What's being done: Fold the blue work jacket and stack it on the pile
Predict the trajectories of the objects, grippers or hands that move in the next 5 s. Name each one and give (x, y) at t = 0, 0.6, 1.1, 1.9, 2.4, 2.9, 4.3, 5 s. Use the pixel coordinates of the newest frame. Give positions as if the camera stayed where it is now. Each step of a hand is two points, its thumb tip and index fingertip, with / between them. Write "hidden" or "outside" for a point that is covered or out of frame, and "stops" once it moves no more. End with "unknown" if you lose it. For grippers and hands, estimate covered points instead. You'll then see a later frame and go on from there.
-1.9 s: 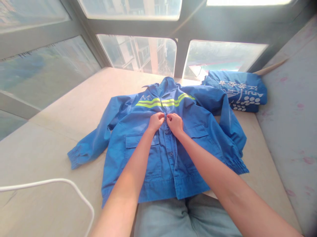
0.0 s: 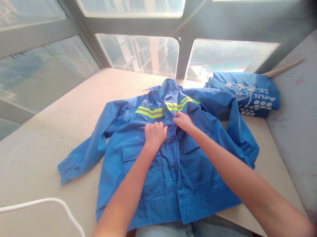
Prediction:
left hand: (165, 127)/(161, 127) (162, 112)/(162, 110) (162, 110)/(162, 108) (162, 110)/(164, 109) (164, 109)/(163, 109) (163, 110)/(164, 110) (164, 110)/(164, 110) (162, 111)/(162, 111)
right hand: (174, 120)/(173, 118) (176, 110)/(175, 105) (167, 108)/(169, 109) (167, 114)/(165, 112) (166, 112)/(163, 112) (167, 112)/(163, 111) (167, 112)/(166, 112) (168, 111)/(167, 109)

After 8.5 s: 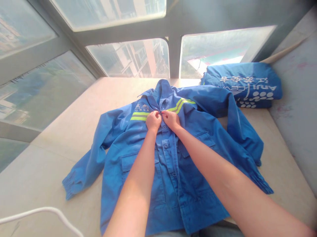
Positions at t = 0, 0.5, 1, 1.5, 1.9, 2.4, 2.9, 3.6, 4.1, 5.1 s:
blue work jacket with yellow stripes: (167, 151) (167, 151) (166, 151) (165, 150) (166, 151) (165, 150) (166, 150) (165, 154) (164, 153) (167, 161)
left hand: (158, 115)/(160, 113) (158, 115)/(159, 114) (157, 114)/(157, 111) (158, 111)/(157, 110) (160, 102)/(159, 102) (152, 95)/(154, 102) (153, 108)/(150, 106) (133, 159)/(129, 149) (132, 162)/(128, 151) (100, 225)/(103, 203)
right hand: (164, 115)/(161, 113) (165, 115)/(160, 113) (161, 114)/(158, 114) (166, 113)/(162, 116) (168, 112)/(164, 114) (169, 111)/(165, 112) (168, 113)/(164, 113) (177, 129)/(170, 125) (158, 157)/(152, 147) (261, 196)/(247, 176)

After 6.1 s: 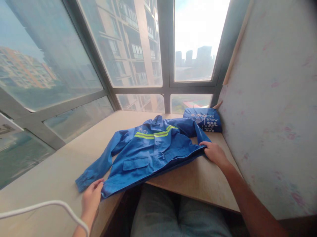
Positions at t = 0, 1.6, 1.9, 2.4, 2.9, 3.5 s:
blue work jacket with yellow stripes: (157, 153) (149, 126) (149, 137) (152, 144) (151, 145) (149, 149)
left hand: (102, 182)/(103, 180) (116, 128)/(115, 127) (113, 157)/(112, 154) (112, 176)/(114, 174) (161, 158)/(162, 149) (164, 157)/(165, 150)
right hand: (206, 149)/(199, 146) (180, 115)/(179, 115) (192, 143)/(189, 139) (201, 165)/(194, 163) (199, 174)/(189, 167) (176, 143)/(174, 143)

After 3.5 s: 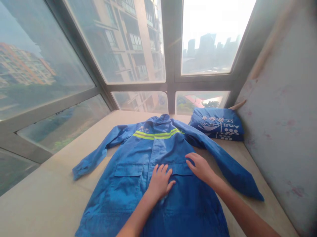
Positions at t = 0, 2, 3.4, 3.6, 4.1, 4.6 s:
left hand: (172, 178)/(172, 167) (161, 161)/(159, 149) (138, 127)/(138, 126) (141, 128)/(140, 127) (129, 119)/(125, 119) (124, 124)/(121, 125)
right hand: (187, 161)/(184, 159) (161, 121)/(162, 122) (158, 143)/(159, 137) stops

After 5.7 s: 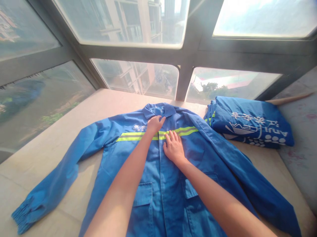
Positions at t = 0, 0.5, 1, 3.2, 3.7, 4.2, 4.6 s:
left hand: (163, 118)/(162, 118) (154, 119)/(155, 116) (164, 126)/(161, 120) (164, 129)/(161, 121) stops
right hand: (165, 143)/(166, 134) (165, 143)/(166, 134) (165, 143)/(166, 134) (169, 109)/(170, 108) unknown

